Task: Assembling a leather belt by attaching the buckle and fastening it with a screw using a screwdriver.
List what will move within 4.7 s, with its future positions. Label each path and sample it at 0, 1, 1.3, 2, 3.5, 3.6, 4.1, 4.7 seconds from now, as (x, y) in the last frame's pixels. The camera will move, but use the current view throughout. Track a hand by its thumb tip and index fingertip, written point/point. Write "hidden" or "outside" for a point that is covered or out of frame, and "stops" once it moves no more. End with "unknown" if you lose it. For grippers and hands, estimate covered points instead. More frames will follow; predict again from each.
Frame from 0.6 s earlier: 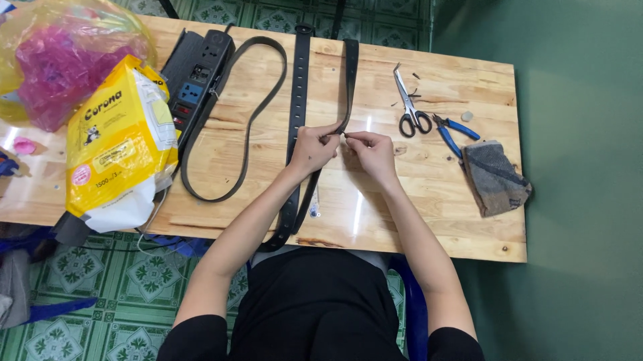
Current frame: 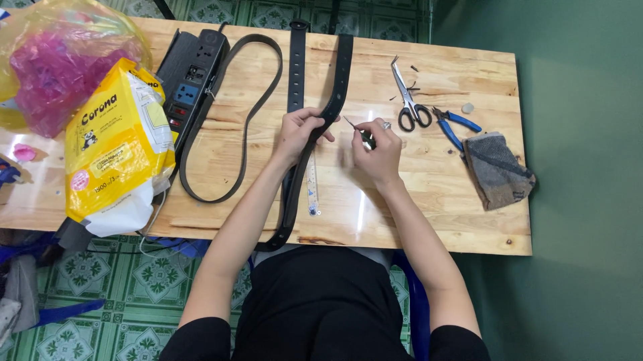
left hand: (326, 118)/(331, 113) (327, 122)/(331, 120) (325, 117)/(330, 121) (331, 120)/(335, 126) (327, 121)/(332, 130) (328, 120)/(332, 130) (327, 122)/(332, 130) (330, 120)/(332, 122)

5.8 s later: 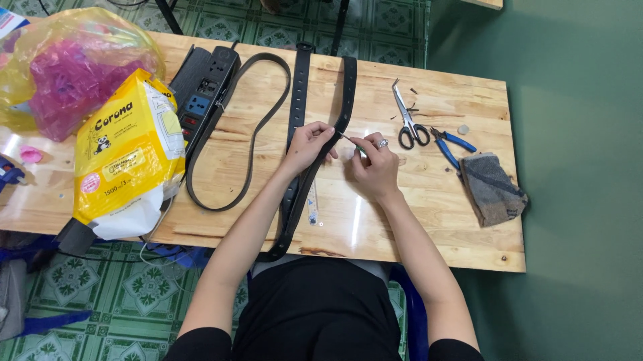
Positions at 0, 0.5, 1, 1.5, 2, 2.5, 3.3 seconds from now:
right hand: (357, 150)/(351, 142) (358, 151)/(349, 144) (355, 144)/(357, 143) (360, 145)/(363, 141) (359, 146)/(366, 140) stops

